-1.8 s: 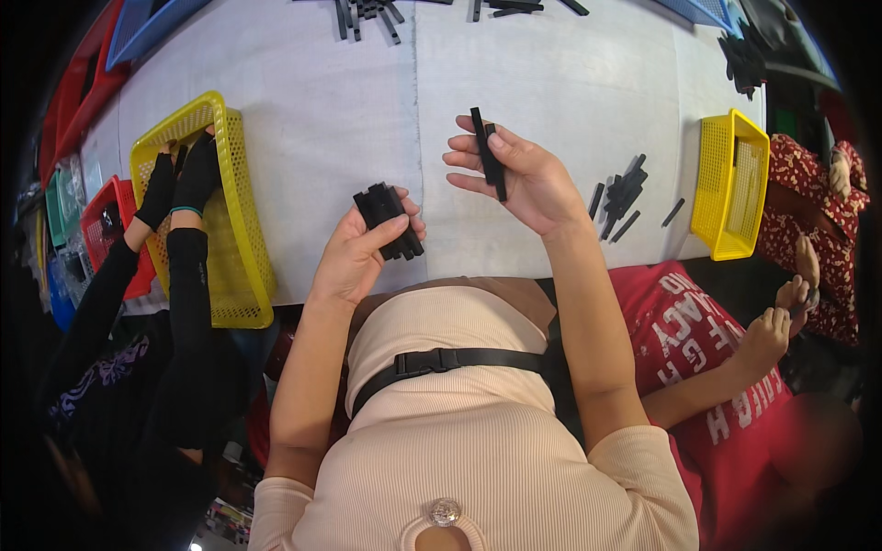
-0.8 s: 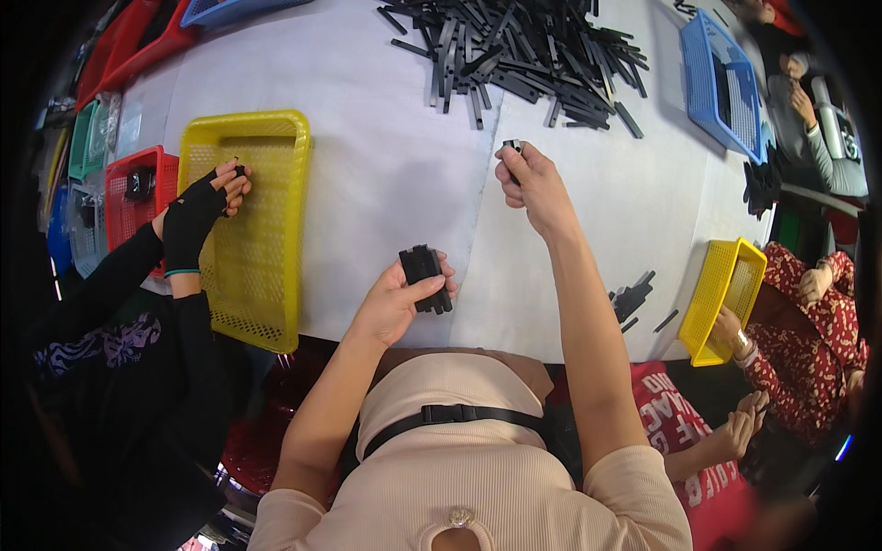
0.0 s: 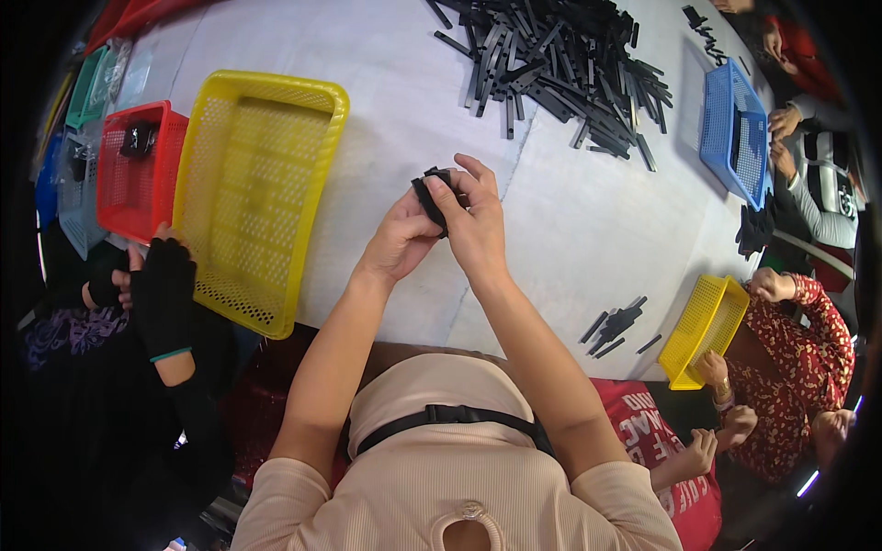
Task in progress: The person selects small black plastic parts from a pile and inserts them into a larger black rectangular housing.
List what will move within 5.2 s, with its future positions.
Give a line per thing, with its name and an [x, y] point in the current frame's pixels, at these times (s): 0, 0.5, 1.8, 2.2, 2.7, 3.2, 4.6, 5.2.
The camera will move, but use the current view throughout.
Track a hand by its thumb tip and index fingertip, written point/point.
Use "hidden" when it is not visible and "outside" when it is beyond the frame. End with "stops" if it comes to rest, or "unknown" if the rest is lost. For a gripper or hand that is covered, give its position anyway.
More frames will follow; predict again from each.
bundle of black plastic strips: [437, 200] [433, 220] [455, 280] [448, 276] [418, 261] [250, 204] hidden hidden
pair of black plastic strips: hidden [518, 108] [525, 272] hidden hidden hidden hidden hidden
handful of black plastic strips: hidden hidden hidden hidden hidden hidden [602, 131] [527, 197]
left hand: [438, 223]/[453, 181] [446, 219]/[448, 196] [441, 252]/[470, 251] [423, 247]/[457, 249] [422, 251]/[438, 232] [264, 222]/[255, 205] [346, 235]/[351, 213] [419, 262]/[425, 246]
right hand: [434, 185]/[436, 184] [508, 116]/[527, 103] [540, 268]/[518, 268] [470, 274]/[477, 256] [432, 298]/[450, 264] [433, 312]/[430, 295] [615, 134]/[614, 116] [575, 220]/[571, 201]

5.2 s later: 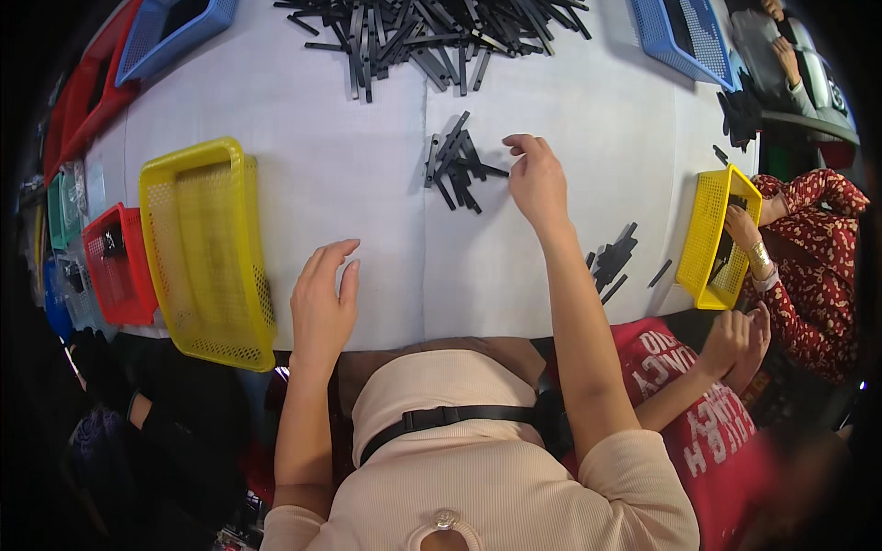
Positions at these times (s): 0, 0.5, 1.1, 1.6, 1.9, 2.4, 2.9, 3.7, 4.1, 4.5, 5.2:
bundle of black plastic strips: hidden hidden hidden [415, 252] [389, 261] [378, 270] [379, 276] [388, 282] [356, 275] [373, 250] [390, 268]
black plastic strip: [445, 194] [445, 194] [445, 194] [445, 194] [445, 194] [427, 239] [402, 267] hidden hidden hidden hidden
black plastic strip: hidden hidden hidden hidden hidden hidden hidden hidden [461, 134] [390, 208] hidden
left hand: [349, 264]/[353, 246] [412, 251]/[414, 239] [375, 216]/[396, 217] [405, 232]/[425, 222] [391, 247]/[411, 252] [381, 255]/[400, 261] [367, 258]/[390, 241] [381, 262]/[400, 255] [346, 245]/[370, 244] [370, 239]/[380, 215] [378, 247]/[401, 234]
right hand: [520, 166]/[508, 147] [471, 212]/[483, 212] [492, 159]/[506, 170] [426, 247]/[428, 251] [460, 229]/[471, 232] [427, 257]/[433, 259] [399, 283]/[409, 283] [402, 299]/[409, 293] [467, 139]/[457, 132] [407, 223]/[412, 208] [397, 277]/[407, 273]

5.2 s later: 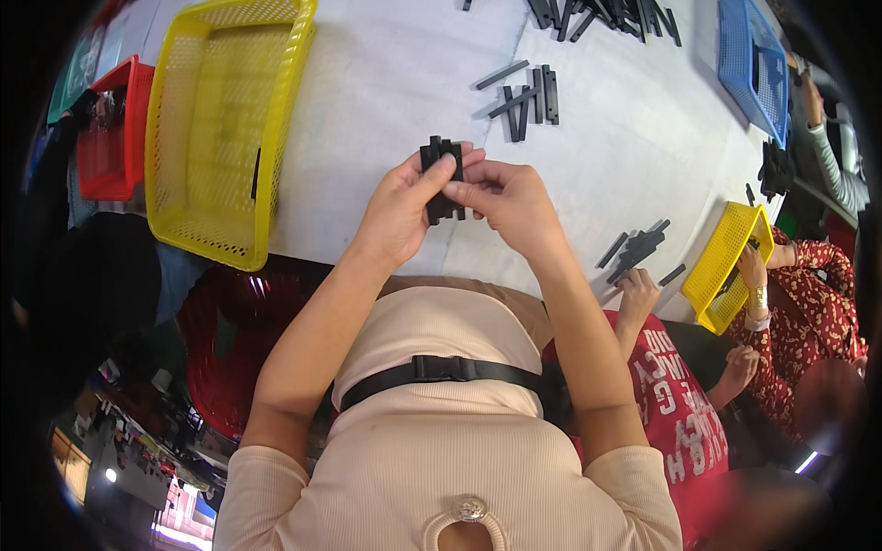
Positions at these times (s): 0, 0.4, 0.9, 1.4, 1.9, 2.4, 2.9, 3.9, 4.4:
bundle of black plastic strips: [442, 179] [411, 177] [416, 175] [424, 177] [432, 193] [449, 219] [442, 219] [441, 187] [453, 199]
pair of black plastic strips: hidden [508, 106] [498, 81] [469, 164] hidden hidden hidden hidden hidden
black plastic strip: hidden hidden hidden [506, 117] [506, 117] [506, 117] [506, 117] [504, 177] hidden
left hand: [441, 151]/[464, 148] [416, 151]/[434, 152] [424, 157]/[439, 141] [433, 164]/[446, 141] [452, 201]/[448, 165] [469, 237]/[473, 206] [460, 236]/[464, 202] [436, 169]/[463, 158] [448, 185]/[474, 172]
right hand: [450, 190]/[457, 191] [523, 106]/[517, 94] [517, 73]/[516, 66] [472, 180]/[478, 168] [467, 194]/[469, 190] [468, 172]/[461, 165] [464, 177]/[449, 173] [505, 193]/[511, 197] [479, 232]/[497, 222]

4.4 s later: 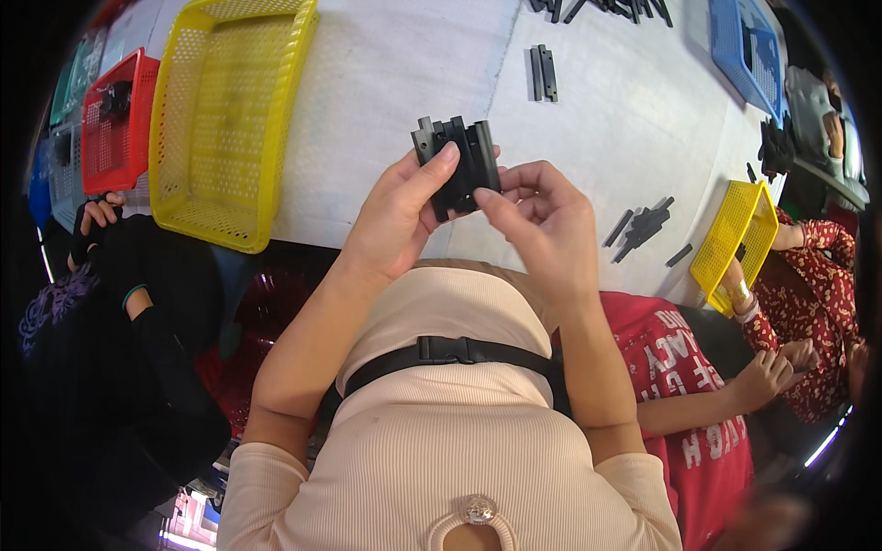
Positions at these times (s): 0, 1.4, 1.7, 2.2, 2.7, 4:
bundle of black plastic strips: [456, 167] [447, 168] [438, 159] [444, 158] [460, 154] [421, 138]
left hand: [451, 150]/[476, 142] [400, 128]/[465, 139] [445, 144]/[459, 135] [452, 145]/[464, 132] [463, 132]/[479, 132] [417, 116]/[439, 105]
right hand: [484, 198]/[501, 190] [479, 189]/[457, 185] [456, 194]/[468, 173] [546, 90]/[560, 80] [487, 183]/[503, 160] [488, 190]/[479, 224]

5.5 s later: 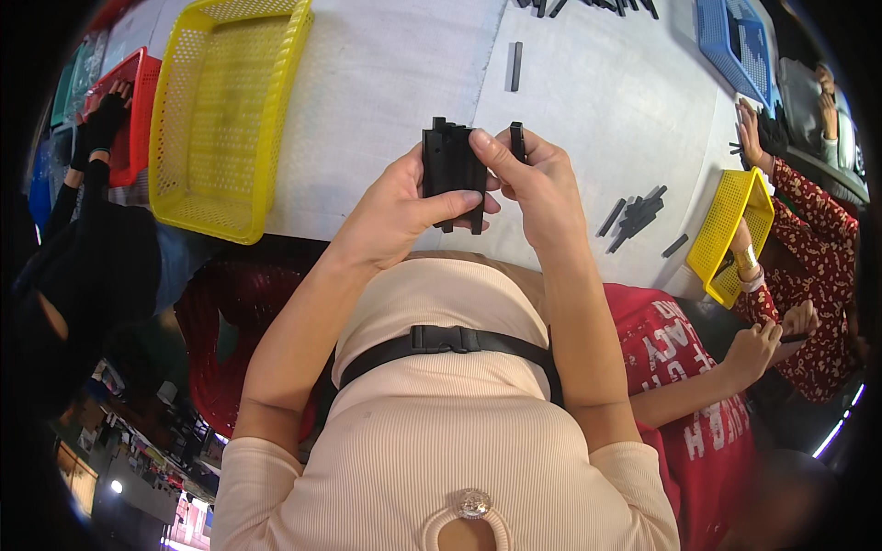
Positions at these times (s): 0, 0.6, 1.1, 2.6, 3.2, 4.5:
bundle of black plastic strips: [453, 174] [440, 216] [223, 142] [252, 99] hidden hidden
handful of black plastic strips: hidden hidden hidden outside [571, 33] [528, 86]
left hand: [474, 196]/[476, 151] [468, 248]/[472, 200] [248, 154]/[232, 131] [363, 101]/[369, 81] [409, 116]/[418, 95] [383, 90]/[394, 83]
right hand: [483, 135]/[480, 153] [435, 177]/[433, 137] [442, 192]/[429, 167] outside [569, 35]/[578, 21] [448, 95]/[449, 82]

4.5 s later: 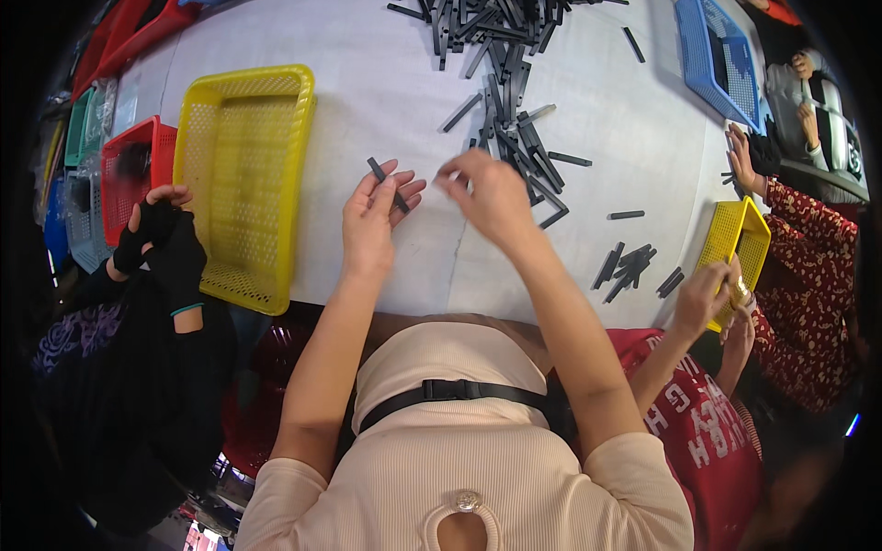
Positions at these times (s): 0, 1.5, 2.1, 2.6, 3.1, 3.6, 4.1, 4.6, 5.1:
few black plastic strips: [389, 186] [408, 234] [441, 254] [448, 259] [443, 258] [437, 257] [445, 259] [442, 255] [428, 239]
left hand: [392, 176]/[401, 165] [397, 210]/[416, 203] [425, 228]/[435, 212] [431, 230]/[444, 216] [430, 227]/[439, 210] [424, 227]/[433, 209] [433, 230]/[435, 218] [428, 227]/[429, 218] [426, 225]/[437, 219]
right hand: [450, 177]/[451, 163] [422, 253]/[424, 240] [445, 245]/[440, 256] [453, 246]/[446, 256] [461, 246]/[443, 263] [451, 258]/[435, 275] [462, 247]/[445, 273] [450, 255]/[437, 267] [446, 267]/[435, 270]

